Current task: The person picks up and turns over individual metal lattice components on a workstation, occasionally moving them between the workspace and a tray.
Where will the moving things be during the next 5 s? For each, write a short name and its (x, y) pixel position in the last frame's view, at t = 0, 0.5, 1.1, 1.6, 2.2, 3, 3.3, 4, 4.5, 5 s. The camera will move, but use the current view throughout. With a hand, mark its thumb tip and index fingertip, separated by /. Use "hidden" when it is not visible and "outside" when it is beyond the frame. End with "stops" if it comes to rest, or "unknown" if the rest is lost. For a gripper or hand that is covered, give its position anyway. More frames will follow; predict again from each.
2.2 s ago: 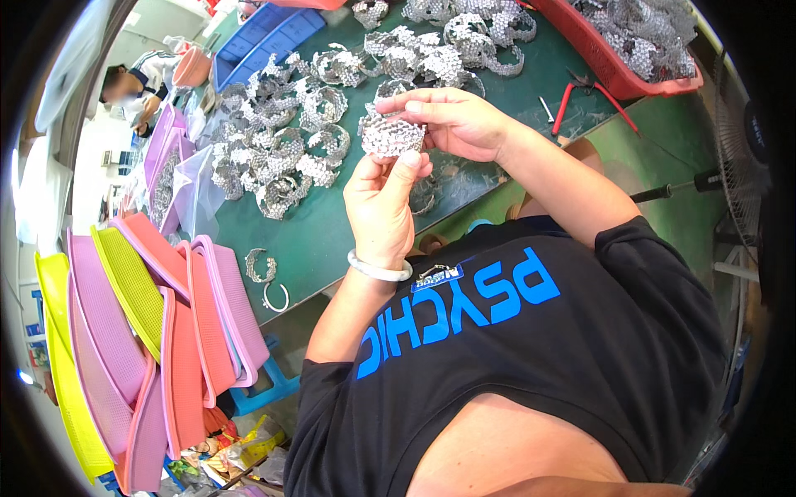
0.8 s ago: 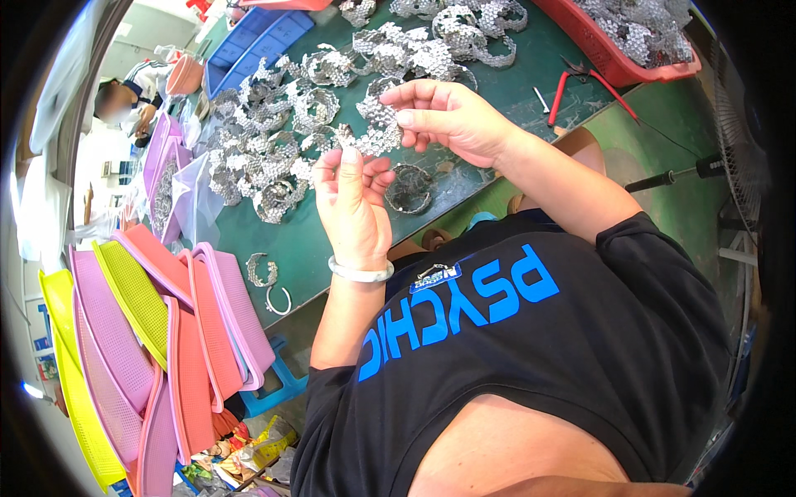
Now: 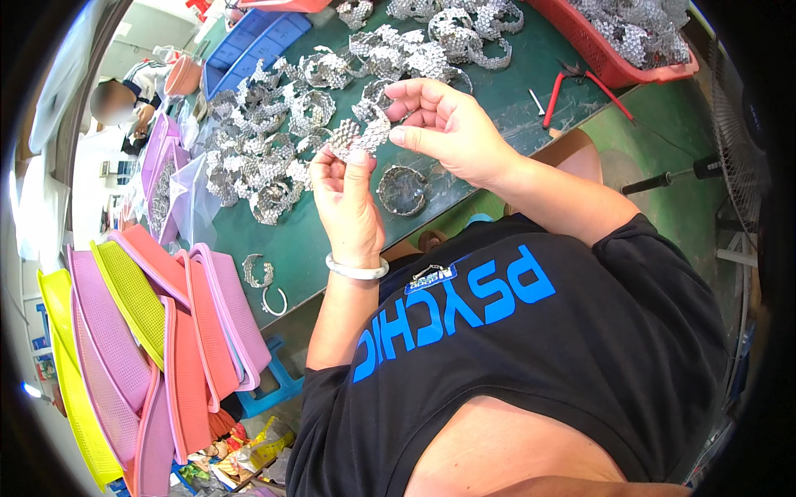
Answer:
silver metal lattice cuff: (359, 134) (346, 136) (344, 147) (384, 158) (383, 115) (380, 110) (381, 109) (378, 112) stops
left hand: (359, 153)/(337, 143) (319, 157)/(347, 135) (314, 164)/(348, 144) (345, 137)/(378, 142) (348, 151)/(364, 148) (413, 174)/(413, 151) (412, 171)/(408, 149) (403, 174)/(393, 147) (399, 175)/(384, 143) (379, 174)/(364, 144)
right hand: (394, 135)/(384, 95) (402, 154)/(382, 124) (399, 182)/(375, 171) (386, 147)/(363, 102) (400, 92)/(384, 98) (409, 76)/(372, 117) (410, 76)/(372, 117) (408, 87)/(376, 106) (395, 109)/(380, 85) (400, 112)/(383, 78)

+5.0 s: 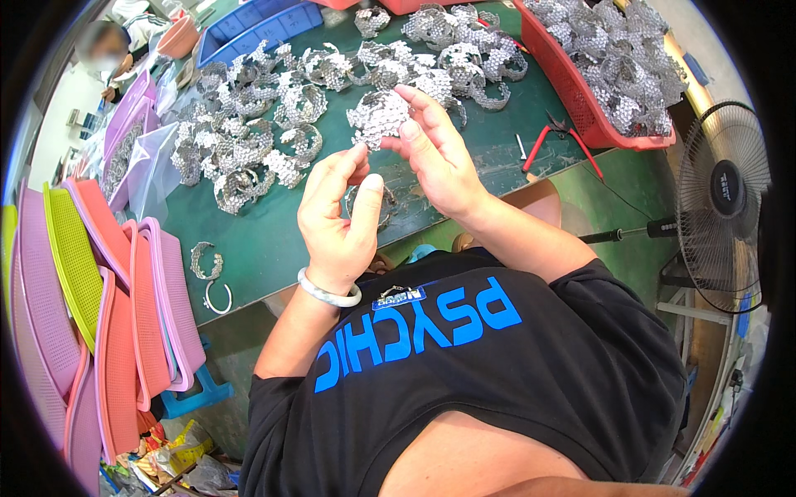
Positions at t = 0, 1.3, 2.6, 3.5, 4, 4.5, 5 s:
silver metal lattice cuff: (379, 118) (342, 140) (329, 151) (327, 155) (327, 164) (323, 163) (320, 163)
left hand: (369, 182)/(363, 148) (336, 169)/(345, 155) (340, 168)/(338, 150) (333, 174)/(334, 145) (298, 188)/(342, 152) (296, 192)/(347, 141) (295, 199)/(342, 126)
right hand: (407, 126)/(396, 89) (374, 196)/(365, 144) (378, 210)/(363, 176) (378, 223)/(369, 191) (375, 249)/(357, 216) (375, 252)/(360, 221) (377, 253)/(363, 227)

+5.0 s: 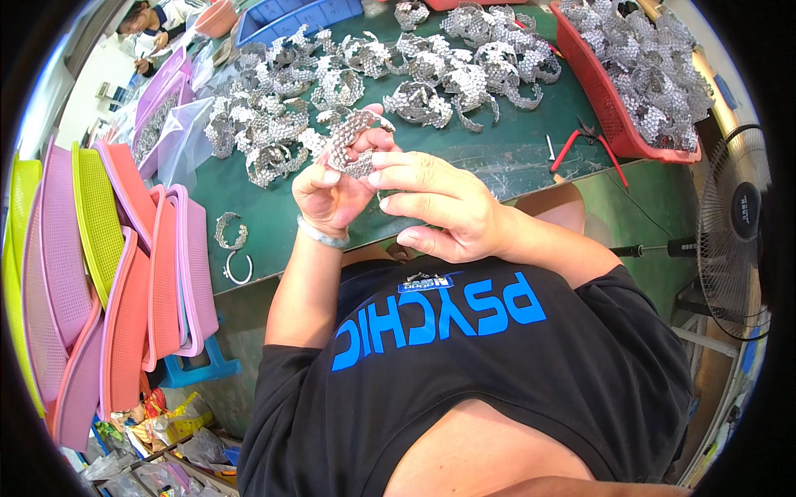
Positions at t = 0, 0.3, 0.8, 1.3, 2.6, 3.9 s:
silver metal lattice cuff: (356, 142) (355, 143) (376, 149) (393, 139) (393, 127) (393, 131)
left hand: (328, 174)/(379, 110) (329, 175)/(375, 113) (352, 179)/(387, 124) (367, 156)/(377, 117) (400, 149)/(386, 117) (368, 143)/(396, 135)
right hand: (403, 233)/(392, 205) (410, 213)/(402, 183) (403, 162)/(391, 122) (423, 144)/(415, 121) (428, 129)/(417, 109) (425, 137)/(417, 113)

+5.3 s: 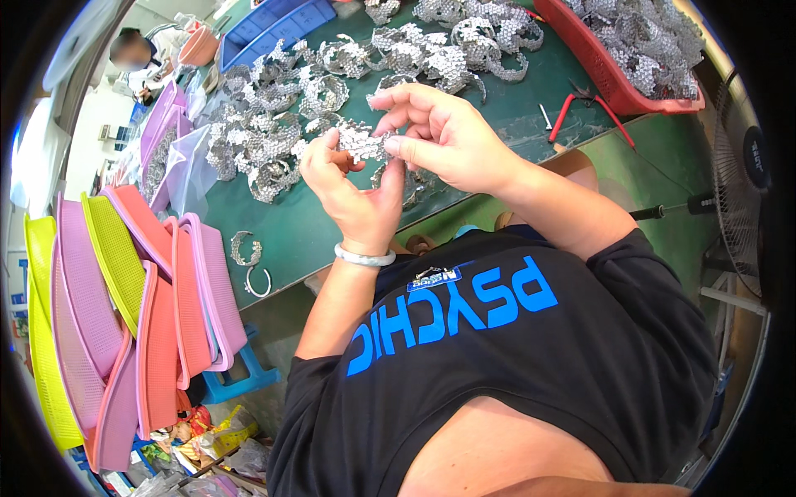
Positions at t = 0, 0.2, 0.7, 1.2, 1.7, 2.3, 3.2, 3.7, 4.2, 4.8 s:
left hand: (395, 155)/(335, 128) (396, 159)/(337, 130) (370, 156)/(356, 122) (393, 163)/(334, 126) (399, 167)/(335, 126) (397, 168)/(333, 129) (374, 161)/(330, 128) (340, 155)/(354, 132) (326, 150)/(367, 134) (323, 150)/(374, 136)
right hand: (391, 143)/(372, 109) (392, 142)/(374, 109) (411, 144)/(379, 103) (398, 137)/(369, 97) (384, 142)/(355, 107) (385, 142)/(356, 112) (403, 123)/(377, 96) (407, 122)/(382, 96) (406, 126)/(379, 98) (397, 133)/(369, 104)

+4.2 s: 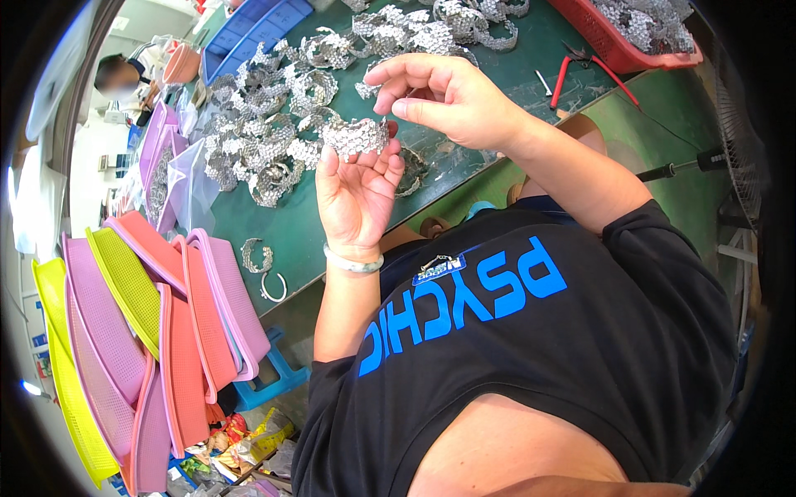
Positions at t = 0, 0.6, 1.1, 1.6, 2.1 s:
silver metal lattice cuff: (356, 135) (358, 140) (358, 145) (351, 152) (349, 146)
left hand: (320, 146)/(361, 124) (318, 146)/(369, 125) (316, 153)/(364, 125) (319, 174)/(342, 114) (350, 177)/(321, 115)
right hand: (399, 110)/(367, 85) (390, 119)/(356, 93) (391, 128)/(353, 100) (395, 133)/(356, 103) (400, 138)/(362, 109)

